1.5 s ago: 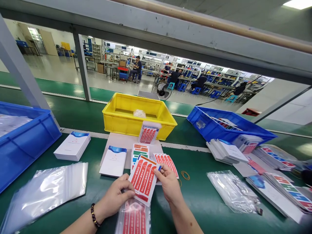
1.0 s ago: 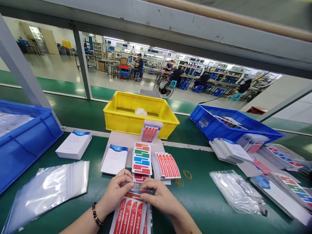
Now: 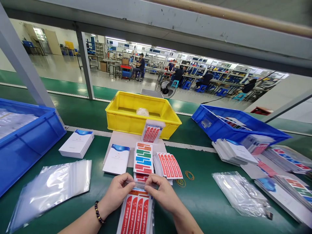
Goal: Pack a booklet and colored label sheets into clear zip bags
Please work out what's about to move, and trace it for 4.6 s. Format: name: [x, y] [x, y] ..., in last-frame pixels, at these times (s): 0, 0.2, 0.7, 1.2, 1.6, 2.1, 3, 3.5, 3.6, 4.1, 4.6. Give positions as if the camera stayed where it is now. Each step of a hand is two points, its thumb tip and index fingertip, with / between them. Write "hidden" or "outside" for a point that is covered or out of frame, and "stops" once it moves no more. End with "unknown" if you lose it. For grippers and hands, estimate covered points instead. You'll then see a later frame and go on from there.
clear zip bag: hidden hidden hidden hidden hidden [54, 192] [103, 201] [123, 205] [127, 203] [129, 207] [133, 204]
left hand: [138, 183]/[134, 186] [137, 181]/[132, 184] [136, 182]/[132, 186] [139, 190]/[136, 194] [130, 177]/[133, 177] [117, 177]/[120, 182] [100, 192]/[97, 205] [138, 173]/[135, 186] [138, 176]/[134, 187] [138, 186]/[131, 194] [134, 178]/[125, 187]
right hand: [146, 187]/[146, 190] [147, 184]/[148, 189] [146, 184]/[148, 189] [140, 192]/[143, 198] [144, 184]/[143, 186] [149, 178]/[147, 182] [136, 199]/[133, 199] [140, 190]/[134, 177] [137, 192]/[133, 181] [140, 186]/[142, 197] [136, 195]/[134, 190]

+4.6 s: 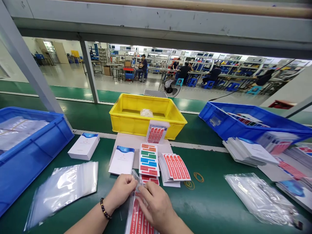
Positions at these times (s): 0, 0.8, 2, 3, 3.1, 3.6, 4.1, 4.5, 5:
clear zip bag: [137, 205] [140, 210] [165, 216] stops
white booklet with blue top: [122, 160] [122, 160] [143, 195] stops
multicolored label sheet: [149, 159] [149, 159] [148, 156] [143, 197] [143, 195] stops
left hand: [139, 179]/[130, 189] [140, 212]/[135, 218] [139, 197]/[148, 188] [140, 176]/[148, 185] [140, 176]/[147, 184] [142, 178]/[145, 183] stops
right hand: [142, 197]/[139, 191] [136, 176]/[131, 177] [153, 150]/[153, 145] [163, 169]/[160, 171] [172, 169]/[170, 168] [176, 179]/[175, 170] [173, 171]/[179, 165] [174, 176]/[177, 172] [174, 174]/[178, 176]

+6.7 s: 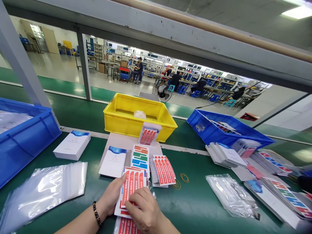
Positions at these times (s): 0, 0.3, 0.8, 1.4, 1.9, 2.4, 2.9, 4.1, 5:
clear zip bag: [133, 227] [133, 227] [135, 214] [134, 219] [134, 220] [133, 221] [134, 213] [135, 220] [137, 220]
multicolored label sheet: [124, 201] [132, 197] hidden hidden hidden hidden hidden hidden hidden
red label sheet: [132, 187] [134, 192] [153, 167] [145, 181] [147, 179] [148, 182] [134, 213] [136, 225] [137, 225]
left hand: [130, 174]/[136, 182] [135, 184]/[138, 184] [135, 198]/[134, 202] [136, 193]/[134, 200] [135, 195]/[135, 203] [134, 197]/[136, 205] [134, 186]/[135, 192] [136, 194]/[134, 199] [54, 191]/[41, 202]
right hand: [131, 206]/[125, 206] [146, 188]/[146, 176] [163, 167]/[163, 164] [156, 172]/[156, 167] [158, 172]/[157, 164] [158, 172]/[157, 165] [145, 186]/[143, 186] [139, 193]/[140, 199] [147, 181]/[147, 187]

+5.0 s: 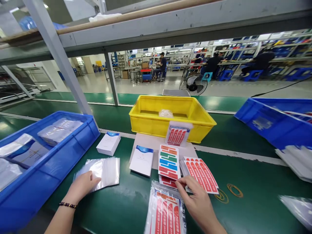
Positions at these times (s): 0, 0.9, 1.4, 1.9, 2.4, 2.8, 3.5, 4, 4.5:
clear zip bag: [100, 173] [102, 174] [152, 206] [154, 199] [163, 207] [162, 211] [159, 214] [182, 215] [182, 215]
white booklet with blue top: [142, 160] [142, 160] [142, 160] [142, 160] [142, 160] [142, 160] [141, 159] [151, 179] [155, 196]
left hand: [99, 176]/[93, 182] [98, 177]/[95, 181] [151, 195]/[149, 204] [161, 188]/[157, 198] [159, 189]/[151, 197] [156, 192]/[158, 192] [159, 212]/[157, 218] [143, 171]/[155, 178] [153, 188]/[160, 187]
right hand: [177, 182]/[178, 188] [177, 185]/[176, 191] [161, 202]/[155, 183] [161, 198]/[159, 197] [165, 191]/[165, 191] [166, 196]/[161, 201] [143, 174]/[143, 170] [164, 184]/[158, 182] [175, 175]/[168, 168]

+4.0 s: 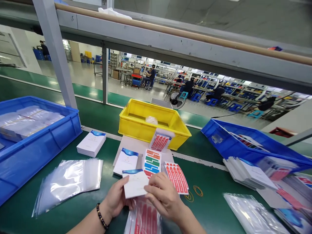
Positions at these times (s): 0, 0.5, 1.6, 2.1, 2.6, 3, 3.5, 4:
white booklet with blue top: [136, 183] [139, 200] [141, 199] [141, 201] [141, 201] [141, 201] [142, 207] hidden
multicolored label sheet: [152, 163] [153, 163] [142, 200] [142, 201] [143, 201] [143, 202] [144, 209] hidden
red label sheet: [176, 177] [176, 177] [176, 176] [176, 173] [176, 176] [161, 181] [145, 201] [160, 175]
left hand: [129, 175]/[140, 182] [140, 191]/[145, 190] [144, 187]/[146, 190] [144, 188]/[145, 190] [145, 190]/[145, 191] [141, 182]/[147, 189] [147, 195]/[152, 196] [144, 206]/[145, 214]
right hand: [150, 188]/[145, 186] [157, 179]/[152, 172] [181, 191]/[173, 178] [180, 183]/[173, 181] [177, 186]/[173, 184] [171, 195]/[162, 187] [160, 191]/[156, 182] [172, 176]/[169, 174]

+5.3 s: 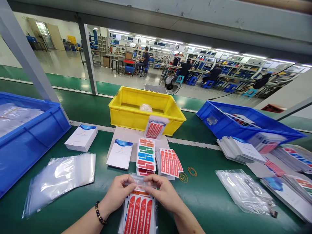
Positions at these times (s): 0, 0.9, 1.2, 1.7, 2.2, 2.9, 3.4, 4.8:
red label sheet: [139, 215] [140, 205] [140, 209] stops
clear zip bag: hidden [59, 181] [59, 181] [69, 175] [116, 194] [126, 195] [140, 197] [135, 206]
left hand: [138, 185]/[133, 189] [121, 177]/[126, 173] [89, 171]/[92, 175] [64, 180]/[56, 189] [112, 188]/[107, 198] [138, 183]/[132, 192] [135, 185]/[128, 191] [136, 197]/[128, 204]
right hand: [145, 187]/[144, 185] [150, 176]/[146, 172] [152, 177]/[147, 174] [148, 180]/[145, 178] [135, 195]/[130, 180] [137, 188]/[136, 194] [141, 185]/[142, 186] [123, 162]/[124, 166]

